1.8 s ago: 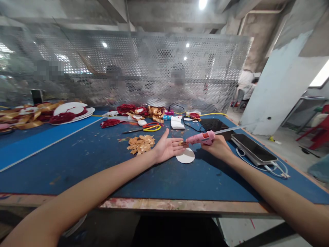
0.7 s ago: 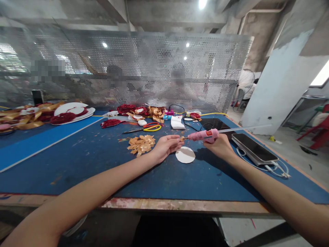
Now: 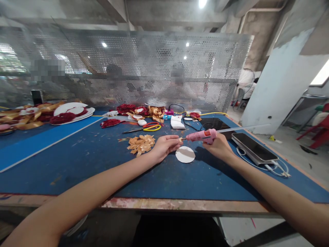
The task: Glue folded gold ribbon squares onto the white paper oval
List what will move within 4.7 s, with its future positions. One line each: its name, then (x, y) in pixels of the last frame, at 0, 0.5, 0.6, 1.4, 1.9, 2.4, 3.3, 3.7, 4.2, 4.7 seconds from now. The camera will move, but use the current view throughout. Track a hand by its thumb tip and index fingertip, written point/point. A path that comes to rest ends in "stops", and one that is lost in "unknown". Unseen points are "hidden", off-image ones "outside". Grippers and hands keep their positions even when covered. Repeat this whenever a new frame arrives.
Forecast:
pink hot glue gun: (203, 135) (202, 136) (202, 136) (202, 135) (203, 135) (220, 127) (183, 127) stops
small gold ribbon square: (180, 139) (180, 139) (180, 139) (180, 139) (179, 139) (175, 137) (170, 137) (139, 116) (144, 115) (141, 114)
left hand: (180, 140)/(178, 137) (179, 140)/(178, 137) (179, 140)/(178, 137) (179, 140)/(178, 137) (178, 139)/(177, 136) (176, 136)/(172, 133) (175, 140)/(173, 143) (150, 112)/(149, 118) (149, 114)/(150, 116) (149, 116)/(147, 107)
right hand: (206, 143)/(203, 142) (208, 144)/(202, 143) (208, 144)/(203, 143) (209, 145)/(199, 141) (208, 143)/(206, 143) (209, 132)/(214, 135) (188, 135)/(190, 130) (190, 128)/(188, 121) (171, 131)/(184, 142) (222, 109)/(226, 109)

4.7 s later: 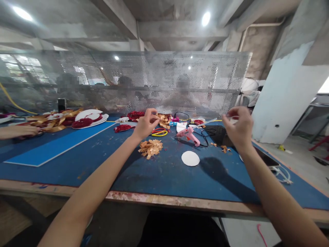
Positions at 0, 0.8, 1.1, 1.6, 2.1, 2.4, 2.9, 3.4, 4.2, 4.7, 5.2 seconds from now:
small gold ribbon square: (153, 119) (187, 151) (187, 153) (187, 152) (188, 143) (189, 140) (189, 142) (188, 143) (189, 144) (188, 148) (187, 148)
left hand: (160, 121)/(158, 113) (186, 150)/(188, 140) (186, 152)/(188, 142) (188, 151)/(189, 140) (187, 145)/(184, 140) (189, 148)/(184, 141) (189, 146)/(184, 142) (188, 145)/(184, 142) (188, 147)/(185, 143) (188, 150)/(185, 143) (183, 153)/(187, 151)
right hand: (224, 116)/(228, 116) (189, 152)/(187, 152) (189, 154)/(187, 155) (190, 154)/(188, 156) (192, 144)/(190, 145) (194, 142)/(192, 144) (193, 144)/(190, 145) (192, 145)/(190, 146) (191, 146)/(192, 145) (191, 150)/(191, 149) (190, 153)/(189, 152)

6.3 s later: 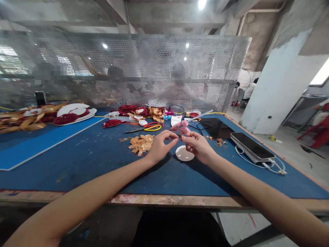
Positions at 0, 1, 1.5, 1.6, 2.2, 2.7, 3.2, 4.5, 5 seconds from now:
small gold ribbon square: (182, 137) (181, 140) (181, 141) (180, 141) (180, 140) (180, 144) hidden hidden hidden
left hand: (177, 139)/(178, 139) (179, 141)/(179, 143) (179, 142)/(178, 144) (178, 142)/(178, 144) (179, 141)/(178, 142) (181, 145)/(179, 147) (178, 143)/(178, 146) (145, 130)/(142, 135) (145, 130)/(145, 132)
right hand: (182, 138)/(187, 136) (180, 141)/(185, 141) (179, 143)/(185, 141) (179, 143)/(185, 141) (181, 143)/(182, 138) (181, 146)/(180, 145) (201, 135)/(200, 136) (208, 138)/(210, 137) (207, 140)/(208, 139)

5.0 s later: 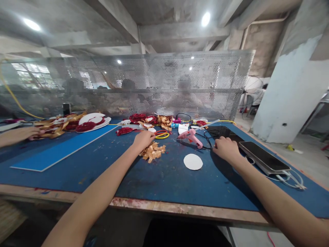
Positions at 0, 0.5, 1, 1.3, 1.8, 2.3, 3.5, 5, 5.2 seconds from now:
pink hot glue gun: (190, 136) (190, 136) (192, 136) (196, 140) (201, 141) (198, 142) (197, 143) (202, 138) (206, 134)
small gold ribbon square: hidden (158, 137) (164, 140) (167, 142) (174, 145) (177, 145) (178, 146) (175, 144) (175, 142)
left hand: (155, 137)/(155, 139) (158, 137)/(159, 137) (172, 142)/(174, 142) (176, 147)/(176, 146) (175, 143)/(175, 142) (177, 145)/(178, 144) (178, 145)/(179, 144) (175, 142)/(176, 143) (175, 141)/(176, 141)
right hand: (215, 148)/(217, 147) (205, 143)/(205, 142) (201, 145)/(197, 140) (203, 146)/(198, 143) (196, 144)/(197, 143) (197, 148)/(198, 149) (202, 150)/(194, 145) (203, 143)/(204, 144) (201, 139)/(203, 140)

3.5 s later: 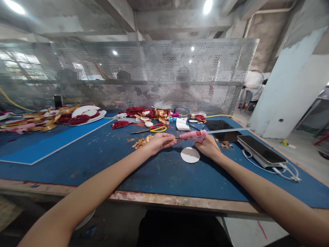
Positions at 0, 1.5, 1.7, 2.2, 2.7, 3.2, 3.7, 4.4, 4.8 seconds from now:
pink hot glue gun: (194, 136) (199, 132) (204, 127) (195, 133) stops
small gold ribbon square: (174, 139) (172, 138) (171, 135) (177, 139) (173, 131) (179, 137) (185, 144) stops
left hand: (175, 138)/(175, 138) (171, 136)/(172, 137) (171, 134)/(172, 135) (177, 136)/(179, 138) (173, 131)/(174, 131) (179, 150)/(187, 150) (183, 143)/(185, 143) stops
right hand: (199, 144)/(191, 139) (200, 136)/(201, 137) (199, 132)/(200, 134) (194, 138)/(197, 138) (198, 139)/(199, 137) (194, 140)/(191, 142) (190, 145)/(185, 147) (188, 146)/(186, 149) (187, 148)/(186, 150)

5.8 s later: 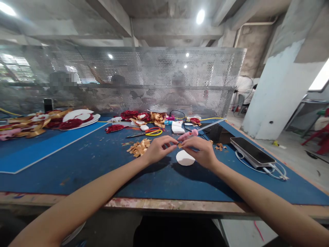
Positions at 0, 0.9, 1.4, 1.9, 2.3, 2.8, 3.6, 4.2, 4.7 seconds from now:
small gold ribbon square: (180, 145) (180, 147) (182, 147) (181, 151) (181, 153) (181, 155) (180, 158) stops
left hand: (177, 147)/(178, 145) (177, 150)/(179, 148) (178, 150)/(178, 150) (178, 154)/(179, 154) (177, 155)/(177, 155) (176, 159)/(178, 160) (183, 161)/(183, 162) stops
right hand: (184, 147)/(183, 149) (184, 148)/(181, 150) (183, 150)/(186, 151) (184, 153)/(184, 155) (184, 154)/(185, 155) (184, 151)/(190, 153) (178, 161)/(185, 164) (183, 151)/(186, 166) (180, 158)/(186, 168)

